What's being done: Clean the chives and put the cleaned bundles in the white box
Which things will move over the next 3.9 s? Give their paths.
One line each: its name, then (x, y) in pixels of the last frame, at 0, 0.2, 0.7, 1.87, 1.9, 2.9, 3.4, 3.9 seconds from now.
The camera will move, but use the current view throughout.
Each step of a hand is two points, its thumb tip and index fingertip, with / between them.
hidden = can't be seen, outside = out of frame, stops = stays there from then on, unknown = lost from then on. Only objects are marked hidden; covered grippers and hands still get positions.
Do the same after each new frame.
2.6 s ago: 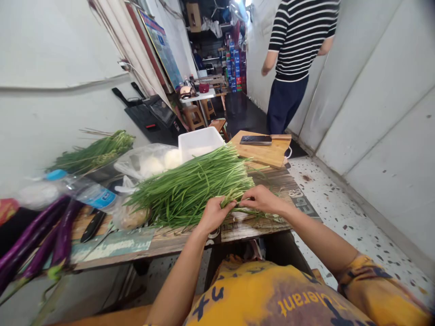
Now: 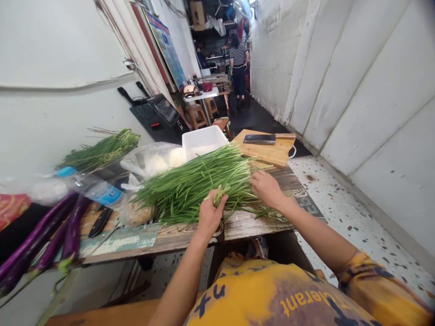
small bunch of green chives: (217, 198) (214, 195) (225, 191) (227, 201) stops
left hand: (226, 198)/(226, 196) (223, 193)/(224, 194) (230, 191)/(233, 185) (236, 199)/(236, 207) (236, 199)/(236, 207) (234, 198)/(236, 203) stops
right hand: (251, 186)/(251, 188) (252, 181)/(252, 180) (246, 184)/(247, 184) (258, 173)/(262, 180) (258, 173)/(264, 180) (237, 196)/(239, 199) (244, 198)/(242, 200) (255, 184)/(258, 189)

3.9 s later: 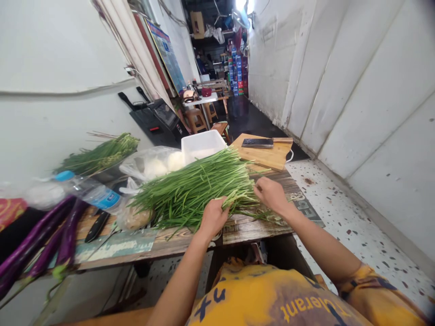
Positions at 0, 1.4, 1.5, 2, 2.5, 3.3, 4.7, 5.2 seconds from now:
small bunch of green chives: (226, 202) (213, 195) (220, 197) (221, 197) (216, 198) (224, 197) hidden (214, 201)
left hand: (232, 202)/(233, 206) (221, 193)/(222, 189) (227, 195)/(229, 196) (229, 197)/(229, 197) (228, 198)/(228, 199) (232, 197)/(233, 197) unknown
right hand: (254, 187)/(256, 192) (231, 188)/(231, 189) (233, 191)/(232, 191) (249, 188)/(250, 187) (249, 179)/(250, 187) (251, 199)/(250, 203) unknown

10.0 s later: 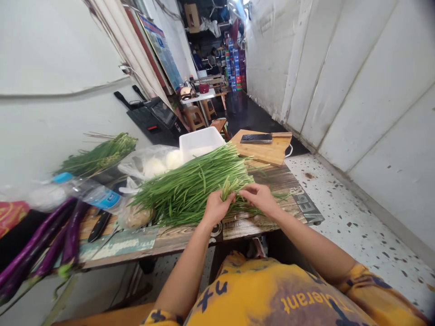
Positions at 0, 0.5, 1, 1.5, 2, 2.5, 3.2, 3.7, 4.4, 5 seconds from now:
small bunch of green chives: (226, 193) (224, 193) (224, 193) (226, 194) (205, 188) (224, 195) (227, 192) (224, 194) (224, 194) (177, 187)
left hand: (234, 194)/(233, 202) (233, 194)/(232, 203) (234, 195)/(231, 204) (235, 196)/(232, 202) (219, 188)/(220, 194) (233, 195)/(233, 195) (235, 194)/(233, 197) (234, 193)/(233, 193) (233, 193)/(231, 193) (190, 179)/(190, 180)
right hand: (239, 190)/(242, 193) (245, 184)/(246, 191) (249, 190)/(245, 190) (254, 188)/(247, 186) (248, 191)/(252, 195) (244, 191)/(245, 193) (246, 193)/(244, 191) (244, 183)/(241, 190) (250, 184)/(252, 189) (228, 212)/(222, 197)

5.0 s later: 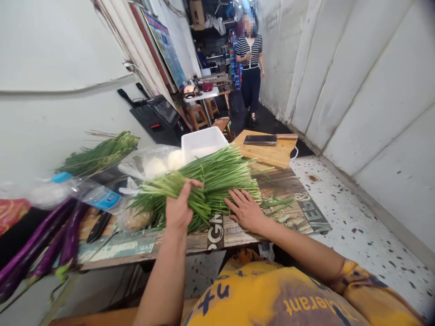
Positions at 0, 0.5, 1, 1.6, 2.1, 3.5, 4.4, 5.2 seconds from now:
small bunch of green chives: (178, 190) (207, 182) (223, 180) (229, 183) (228, 185) (233, 185) (227, 183) (230, 185)
left hand: (192, 183)/(192, 183) (220, 180)/(216, 176) (233, 181)/(232, 178) (240, 188)/(239, 193) (237, 187)/(235, 193) (243, 190)/(240, 189) (239, 186)/(235, 182) (241, 188)/(238, 185)
right hand: (230, 215)/(224, 200) (246, 181)/(245, 184) (242, 184)/(244, 187) (263, 179)/(268, 183) (258, 175)/(257, 184) (249, 192)/(255, 199) (280, 183)/(270, 178) (270, 207)/(277, 209)

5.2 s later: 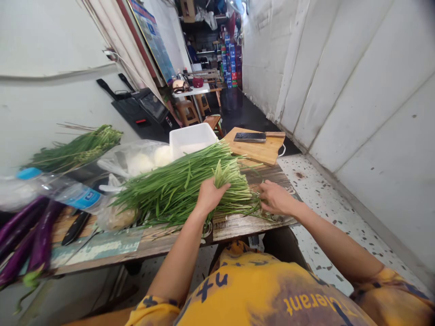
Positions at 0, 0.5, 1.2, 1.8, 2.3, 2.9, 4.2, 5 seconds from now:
right hand: (258, 202)/(264, 203) (247, 195)/(252, 194) (244, 187)/(246, 190) (243, 181)/(245, 187) (238, 187)/(241, 186) (234, 187)/(235, 190) (240, 189)/(240, 190) (242, 187)/(244, 193)

